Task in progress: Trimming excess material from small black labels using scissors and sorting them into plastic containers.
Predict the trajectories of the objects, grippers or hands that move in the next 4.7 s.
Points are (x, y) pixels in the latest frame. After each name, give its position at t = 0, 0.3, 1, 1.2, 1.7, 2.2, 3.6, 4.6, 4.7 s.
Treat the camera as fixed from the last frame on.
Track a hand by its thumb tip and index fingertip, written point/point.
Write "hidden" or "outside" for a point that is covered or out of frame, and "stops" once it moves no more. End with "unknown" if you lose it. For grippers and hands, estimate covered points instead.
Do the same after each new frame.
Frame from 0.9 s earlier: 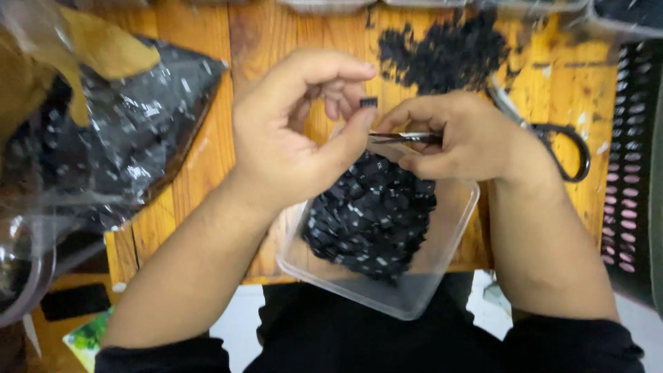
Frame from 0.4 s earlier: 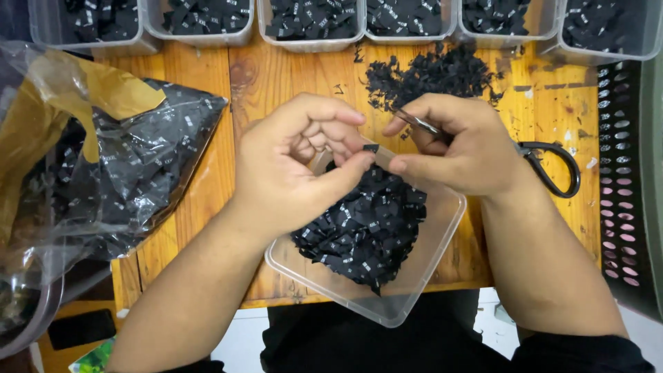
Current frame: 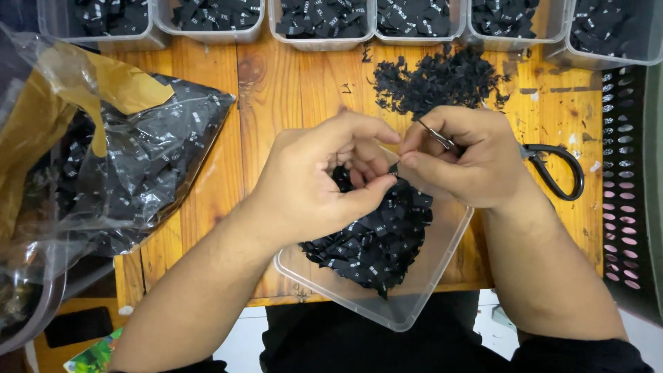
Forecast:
small black label: (394, 168) (395, 174) (396, 155) (394, 151) (397, 151) (391, 152) (361, 119) (364, 123) (364, 123)
small black thread snips: (441, 139) (433, 141) (442, 132) (442, 134) (442, 137) (439, 139) (403, 137) stops
left hand: (394, 181)/(398, 146) (398, 188)/(399, 143) (395, 169)/(398, 144) (390, 162)/(397, 143) (403, 176)/(393, 152) (388, 159)/(389, 154) (360, 124)/(361, 123) (364, 128)/(365, 126) (366, 127)/(364, 126)

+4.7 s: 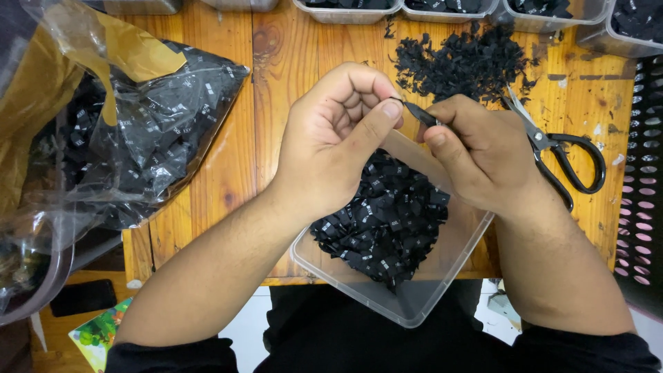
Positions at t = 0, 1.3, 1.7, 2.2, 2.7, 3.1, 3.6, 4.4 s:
small black label: (396, 100) (396, 116) (396, 115) (395, 112) (405, 111) (402, 109) (406, 109) (348, 43)
small black thread snips: (428, 119) (436, 118) (438, 118) (444, 107) (444, 105) (442, 104) (444, 103) (457, 94)
left hand: (397, 105)/(395, 103) (408, 124)/(402, 112) (410, 120)/(416, 113) (410, 122)/(402, 86) (411, 126)/(408, 100) (409, 126)/(406, 97) (408, 129)/(409, 91) (347, 62)/(350, 26)
right hand: (432, 132)/(427, 136) (432, 130)/(428, 122) (432, 129)/(425, 124) (443, 116)/(434, 118) (443, 115)/(433, 119) (441, 114)/(433, 120) (443, 114)/(434, 118) (458, 104)/(442, 109)

